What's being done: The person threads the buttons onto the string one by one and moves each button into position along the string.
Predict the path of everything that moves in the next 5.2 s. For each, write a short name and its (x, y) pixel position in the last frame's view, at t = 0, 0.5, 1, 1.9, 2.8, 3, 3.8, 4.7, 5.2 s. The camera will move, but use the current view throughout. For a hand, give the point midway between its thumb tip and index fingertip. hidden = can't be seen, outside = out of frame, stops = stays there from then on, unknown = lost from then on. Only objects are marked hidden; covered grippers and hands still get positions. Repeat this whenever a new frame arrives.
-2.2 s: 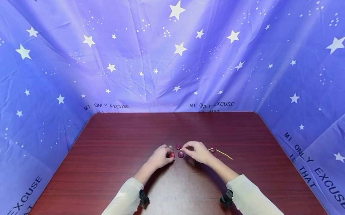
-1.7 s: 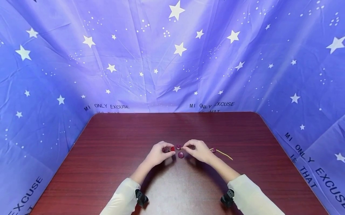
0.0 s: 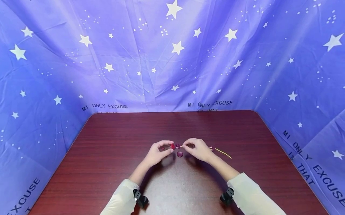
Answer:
left hand: (175, 148) (177, 148) (178, 148) (180, 149) (180, 149) (180, 149) (180, 147) stops

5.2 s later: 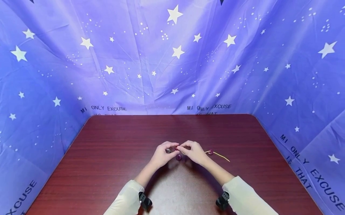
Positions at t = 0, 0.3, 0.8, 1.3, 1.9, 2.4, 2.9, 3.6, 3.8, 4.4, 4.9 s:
red button: (177, 148) (176, 149) (177, 148) (177, 148) (178, 148) (179, 150) (180, 150) (181, 150) (182, 150) (185, 150) (188, 150)
yellow string: (205, 152) (205, 152) (205, 152) (206, 152) (206, 152) (205, 152) (206, 152) (208, 152) (208, 151) (214, 153) (216, 153)
right hand: (180, 149) (180, 150) (181, 151) (181, 150) (182, 151) (182, 154) (181, 152) (183, 152) (184, 152) (187, 152) (190, 152)

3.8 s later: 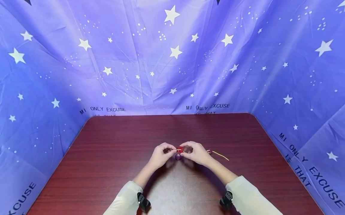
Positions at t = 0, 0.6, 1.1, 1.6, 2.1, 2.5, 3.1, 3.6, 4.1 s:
red button: (181, 150) (184, 150) (187, 150) (191, 149) (194, 150) (196, 150) (199, 150) (201, 149) (203, 149)
yellow string: (207, 150) (213, 152) (215, 152) (188, 150) (191, 150) (192, 150) (195, 150) (197, 150) (198, 149)
right hand: (183, 151) (186, 152) (189, 152) (193, 152) (197, 152) (199, 152) (202, 151) (203, 151) (205, 151)

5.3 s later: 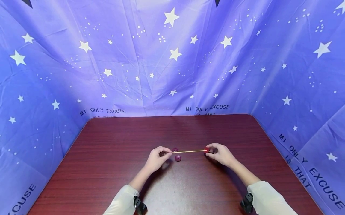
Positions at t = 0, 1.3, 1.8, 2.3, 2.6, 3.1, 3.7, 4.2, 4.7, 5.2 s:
yellow string: (200, 150) (200, 152) (200, 152) (200, 153) (199, 154) (199, 154) (199, 154) (195, 155) (187, 155) (212, 153)
right hand: (209, 152) (210, 153) (210, 153) (209, 154) (209, 154) (210, 154) (204, 150) (196, 150) (188, 151) (183, 152)

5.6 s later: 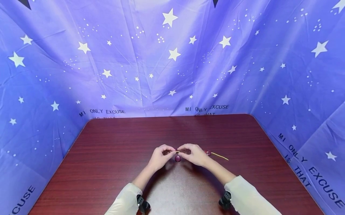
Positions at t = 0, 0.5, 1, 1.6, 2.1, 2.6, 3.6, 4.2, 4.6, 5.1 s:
yellow string: (212, 153) (212, 153) (211, 153) (211, 152) (212, 153) (212, 153) (193, 160) stops
left hand: (177, 153) (178, 154) (178, 155) (178, 155) (178, 156) (179, 159) (182, 161) (182, 160) (182, 158) (181, 154)
right hand: (180, 153) (179, 154) (180, 155) (180, 154) (181, 154) (184, 152) (186, 151) stops

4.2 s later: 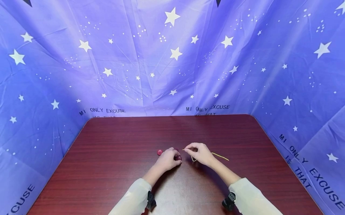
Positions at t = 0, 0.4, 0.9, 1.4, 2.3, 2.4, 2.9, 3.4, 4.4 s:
yellow string: (194, 161) (195, 161) (195, 161) (196, 162) (194, 159) (194, 159) (212, 152) stops
purple button: (178, 158) (177, 156) (177, 153) (176, 150) stops
left hand: (183, 160) (182, 158) (181, 154) (180, 151) stops

